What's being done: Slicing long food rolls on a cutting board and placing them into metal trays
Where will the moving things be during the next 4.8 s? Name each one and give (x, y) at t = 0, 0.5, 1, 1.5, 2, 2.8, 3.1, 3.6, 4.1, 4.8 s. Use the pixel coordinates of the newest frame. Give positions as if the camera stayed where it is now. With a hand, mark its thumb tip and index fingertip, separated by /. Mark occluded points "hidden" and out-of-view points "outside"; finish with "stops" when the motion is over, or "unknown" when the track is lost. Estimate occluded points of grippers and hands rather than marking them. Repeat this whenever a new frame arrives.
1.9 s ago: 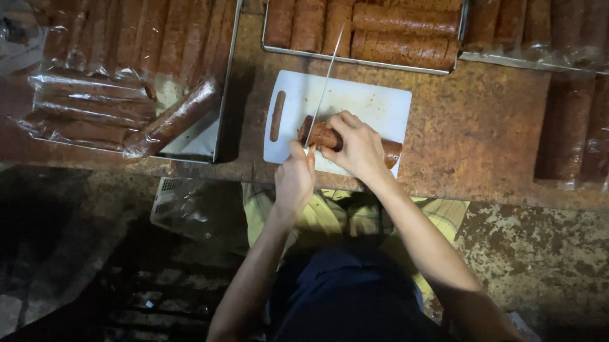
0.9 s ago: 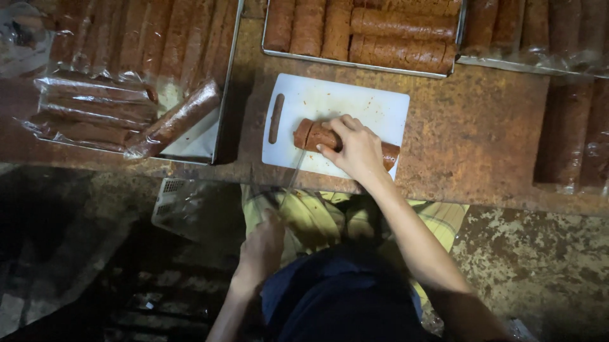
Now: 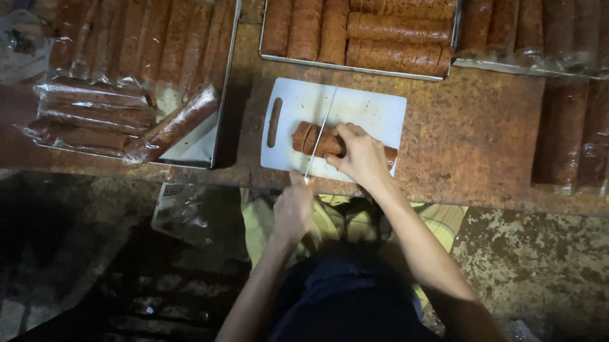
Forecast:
white-handled knife: (317, 144) (302, 188) (344, 112) (330, 146) (319, 176) (341, 145) (323, 189) (354, 140) (355, 148) (341, 177)
left hand: (311, 185)/(303, 184) (295, 231)/(278, 227) (335, 167)/(323, 165) (316, 196)/(307, 197) (310, 225)/(295, 221) (331, 191)/(317, 185) (305, 237)/(308, 239) (343, 189)/(328, 182) (346, 186)/(333, 180) (329, 227)/(310, 212)
right hand: (324, 159)/(335, 137) (326, 164)/(338, 137) (341, 164)/(349, 138) (339, 160)/(352, 140) (352, 169)/(353, 139) (352, 163)/(363, 145) (355, 161)/(368, 140) (365, 171)/(373, 144) (364, 167)/(374, 146) (375, 175)/(377, 145)

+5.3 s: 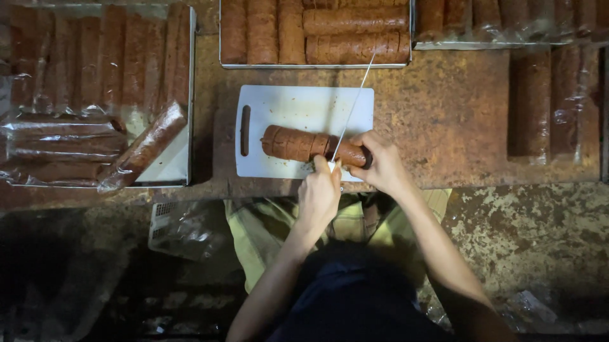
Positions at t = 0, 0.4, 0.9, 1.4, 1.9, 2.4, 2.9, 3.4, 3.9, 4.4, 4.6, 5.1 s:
white-handled knife: (348, 120) (334, 154) (322, 189) (363, 118) (342, 162) (326, 194) (373, 128) (372, 130) (334, 199) (225, 150) (218, 135) (218, 135)
brown food roll: (315, 147) (313, 148) (316, 148) (317, 148) (316, 149) (318, 148) (319, 147) (318, 147) (318, 147) (316, 147) (309, 143) (294, 44)
left hand: (340, 170)/(327, 167) (323, 206)/(314, 204) (315, 237)/(301, 232) (350, 174)/(337, 169) (330, 210)/(319, 209) (317, 239)/(301, 230) (360, 178)/(348, 174) (357, 182)/(346, 180) (326, 240)/(315, 257) (238, 184)/(220, 189) (262, 165)/(230, 147) (278, 69)/(267, 29)
right hand: (349, 169)/(353, 148) (348, 169)/(354, 147) (354, 173)/(354, 145) (357, 172)/(362, 145) (356, 172)/(369, 153) (363, 173)/(368, 146) (366, 171)/(372, 150) (362, 171)/(373, 154) (379, 169)/(386, 152) (364, 173)/(370, 142) (338, 182)/(344, 131) (318, 62)/(322, 22)

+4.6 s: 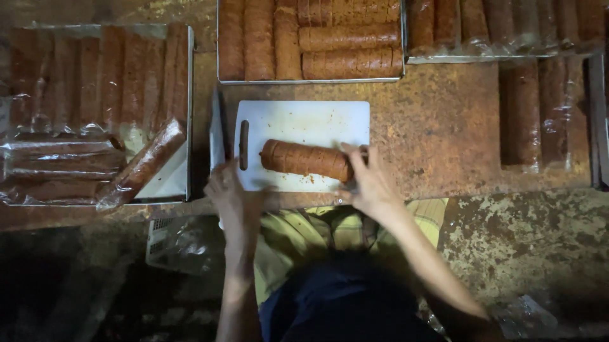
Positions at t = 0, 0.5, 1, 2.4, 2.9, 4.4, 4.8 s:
white-handled knife: (217, 147) (217, 147) (217, 147) (217, 147) (217, 147) (215, 149) (248, 133)
brown food roll: (307, 160) (291, 65) outside outside hidden hidden hidden
brown food roll: (521, 115) (521, 115) (521, 115) (343, 168) (351, 148) (320, 152) (320, 153)
clear plastic wrapper: (521, 115) (521, 115) (521, 115) (341, 176) (301, 172) hidden hidden
left hand: (262, 182)/(230, 165) (275, 88)/(264, 51) outside (345, 175)/(340, 172) (271, 181)/(277, 167) (230, 186)/(208, 177) (246, 200)/(226, 192)
right hand: (337, 197)/(341, 147) (314, 81)/(317, 43) outside (355, 167)/(349, 133) (339, 159)/(338, 148) (306, 175)/(295, 146) (293, 171)/(288, 145)

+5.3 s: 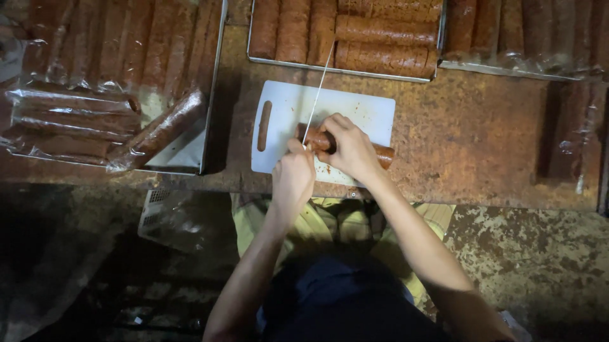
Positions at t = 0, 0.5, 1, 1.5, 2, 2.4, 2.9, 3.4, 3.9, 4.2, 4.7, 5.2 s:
white-handled knife: (315, 103) (301, 153) (298, 155) (325, 105) (303, 180) (303, 179) (339, 111) (313, 179) (323, 154) (347, 121) (332, 159) (330, 167)
left hand: (311, 153)/(301, 154) (297, 205)/(286, 206) (291, 214)/(278, 213) (321, 155)/(309, 153) (296, 229)/(285, 227) (296, 233)/(293, 235) (333, 157)/(319, 154) (307, 225)/(304, 232) (319, 198)/(304, 204) (342, 164)/(331, 165) (325, 205)/(312, 207) (324, 219)/(309, 215)
right hand: (317, 159)/(323, 135) (316, 155)/(325, 137) (327, 162)/(328, 137) (328, 158)/(333, 134) (329, 157)/(334, 138) (338, 165)/(341, 141) (341, 162)/(347, 140) (341, 163)/(348, 144) (351, 170)/(355, 147) (349, 166)/(357, 144) (348, 164)/(358, 145) (361, 171)/(360, 146)

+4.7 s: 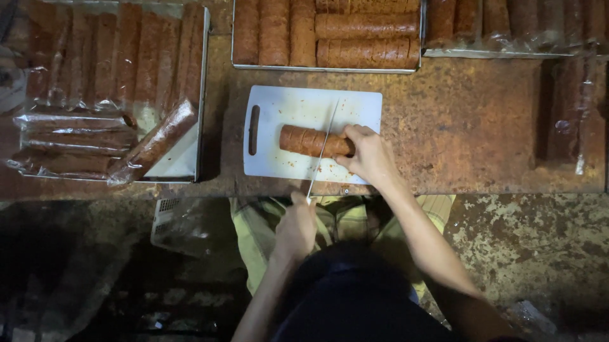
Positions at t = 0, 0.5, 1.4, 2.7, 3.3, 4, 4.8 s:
white-handled knife: (321, 157) (318, 165) (340, 132) (361, 119) (327, 194) (376, 119) (339, 192)
left hand: (315, 203)/(304, 206) (314, 217)/(301, 214) (337, 168)/(325, 171) (354, 162)/(339, 162) (321, 235)/(307, 236) (369, 164)/(354, 166) (329, 238)/(317, 234)
right hand: (334, 161)/(343, 142) (347, 167)/(343, 143) (346, 161)/(355, 145) (358, 164)/(367, 148) (368, 169)/(369, 142) (369, 167)/(378, 153) (379, 172)/(380, 146)

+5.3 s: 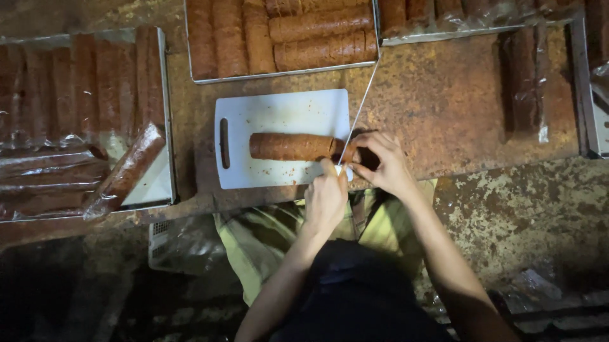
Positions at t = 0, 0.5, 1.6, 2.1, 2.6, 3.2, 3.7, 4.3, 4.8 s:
white-handled knife: (356, 122) (338, 166) (193, 124) (193, 124) (193, 124) (193, 124) (193, 124) (193, 124) hidden
brown food roll: (303, 147) (301, 149) (292, 145) (254, 14) outside outside outside hidden hidden
brown food roll: (524, 82) (524, 82) (524, 82) (524, 82) (524, 82) (524, 82) (505, 87) (305, 170) (314, 133)
clear plastic wrapper: (529, 86) (529, 86) (529, 86) (529, 86) (529, 86) (529, 86) (503, 95) (305, 173) (235, 188)
left hand: (346, 171)/(334, 172) (328, 207)/(322, 212) (262, 177)/(215, 139) (240, 23)/outside outside (149, 64)/(151, 66) (256, 160)/(259, 150) (273, 169)/(276, 170) (145, 222)/(137, 203)
right hand: (348, 166)/(352, 145) (348, 171)/(354, 155) (326, 166)/(326, 136) (288, 33)/outside outside outside (485, 100)/(499, 89) (291, 207)/(305, 158) (304, 148)/(298, 119)

